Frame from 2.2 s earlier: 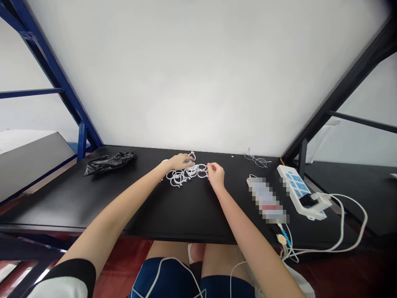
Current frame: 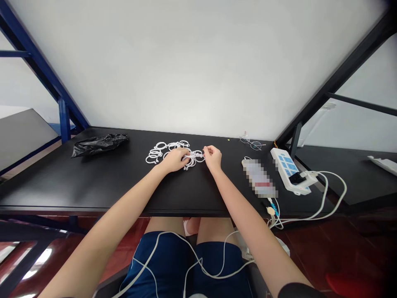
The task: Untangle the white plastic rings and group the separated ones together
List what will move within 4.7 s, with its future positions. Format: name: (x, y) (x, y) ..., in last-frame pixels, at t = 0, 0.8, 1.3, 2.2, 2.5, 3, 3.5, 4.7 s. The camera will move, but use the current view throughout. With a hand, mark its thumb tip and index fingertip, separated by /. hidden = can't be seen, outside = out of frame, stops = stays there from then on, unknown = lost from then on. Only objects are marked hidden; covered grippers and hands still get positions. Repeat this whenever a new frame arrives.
pile of white plastic rings: (174, 154) (183, 154) (187, 157) (198, 159) (195, 160) stops
left hand: (187, 158)/(190, 158) (176, 151)/(175, 146) (175, 166)/(172, 149) (195, 155)/(193, 151) (188, 152)/(191, 151) (187, 148)/(188, 146) (179, 138)/(182, 141) (187, 150)/(189, 151)
right hand: (205, 147)/(203, 151) (182, 159)/(181, 155) (204, 147)/(205, 146) (217, 155)/(216, 151) (211, 146)/(210, 147) (218, 143)/(217, 146) (200, 148)/(201, 147) (204, 149)/(205, 148)

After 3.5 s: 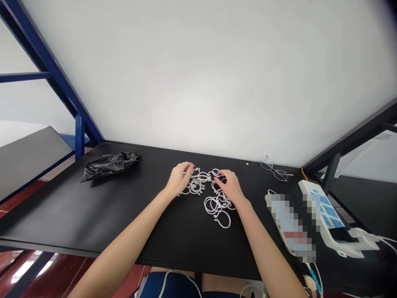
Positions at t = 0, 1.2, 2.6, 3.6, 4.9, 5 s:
left hand: (193, 168)/(196, 169) (201, 181)/(203, 182) (200, 177)/(196, 181) (199, 176)/(197, 180) (202, 179)/(202, 172) (203, 178)/(203, 172)
right hand: (216, 177)/(215, 174) (220, 179)/(221, 178) (221, 176)/(223, 178) (222, 174)/(223, 173) (214, 177)/(213, 180) (214, 178)/(213, 180)

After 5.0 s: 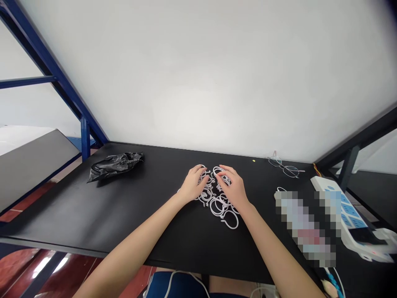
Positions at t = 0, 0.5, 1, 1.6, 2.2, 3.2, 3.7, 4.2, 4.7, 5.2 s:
left hand: (207, 176)/(207, 170) (210, 171)/(212, 168) (215, 177)/(215, 166) (210, 171)/(212, 165) (208, 167)/(212, 164) (206, 165)/(213, 164) (206, 165)/(213, 164) (207, 164)/(213, 164) (213, 172)/(214, 165) (211, 171)/(213, 165)
right hand: (218, 175)/(217, 178) (212, 181)/(208, 182) (215, 178)/(213, 174) (219, 176)/(218, 172) (219, 175)/(219, 172) (215, 177)/(216, 174) (215, 176)/(217, 176) (215, 176)/(216, 176) stops

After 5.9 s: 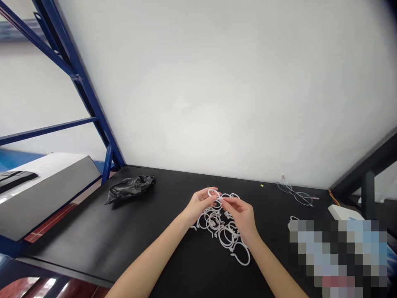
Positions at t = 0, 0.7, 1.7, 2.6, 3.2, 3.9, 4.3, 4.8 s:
white plastic ring: (214, 195) (212, 194) (212, 194) (217, 201) stops
left hand: (216, 196)/(218, 190) (215, 196)/(217, 191) (215, 196)/(217, 187) (220, 207)/(224, 196) stops
right hand: (222, 201)/(222, 200) (221, 203)/(221, 200) (222, 204)/(222, 196) (225, 209)/(221, 221) (225, 209)/(220, 220) (225, 209)/(223, 223) stops

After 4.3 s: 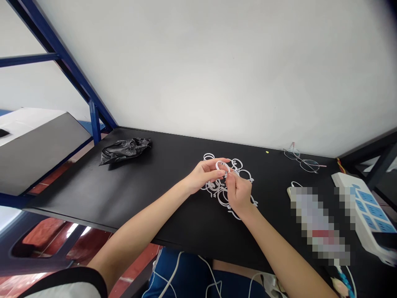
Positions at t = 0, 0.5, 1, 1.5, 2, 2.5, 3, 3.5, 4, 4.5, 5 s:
white plastic ring: (222, 166) (222, 167) (221, 167) (221, 167) (222, 167) (215, 167) (183, 160) (179, 156) (173, 158) (167, 161) (170, 162)
left hand: (225, 172)/(230, 161) (225, 172)/(230, 162) (225, 171)/(230, 162) (225, 172)/(230, 162) (225, 173)/(230, 162) (217, 168)/(217, 154) (195, 151)/(186, 153) (184, 153)/(184, 156) (177, 154)/(177, 151) (188, 154)/(190, 151) (209, 163)/(210, 156)
right hand: (230, 175)/(225, 186) (230, 175)/(225, 186) (230, 175)/(224, 185) (230, 175)/(224, 185) (230, 174)/(228, 188) (242, 167)/(242, 183) (255, 163)/(251, 178) (275, 157)/(264, 169) (249, 159)/(251, 163) (242, 164)/(244, 162) (241, 163)/(243, 161)

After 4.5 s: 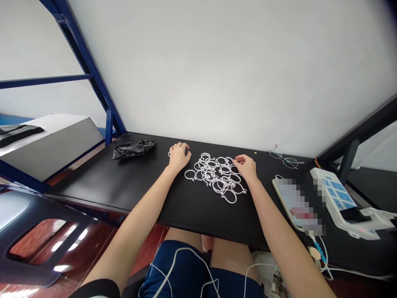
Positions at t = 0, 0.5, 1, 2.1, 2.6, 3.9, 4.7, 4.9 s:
white plastic ring: hidden hidden hidden (225, 157) (225, 159) (217, 151) stops
left hand: (188, 152)/(189, 150) (205, 159)/(206, 154) (211, 160)/(210, 155) (225, 166)/(222, 163) (224, 166)/(225, 166) (215, 159)/(217, 160) stops
right hand: (233, 160)/(235, 160) (233, 161)/(234, 159) (236, 162)/(233, 163) (228, 155)/(228, 156) (227, 156)/(226, 158) (216, 159)/(216, 158) stops

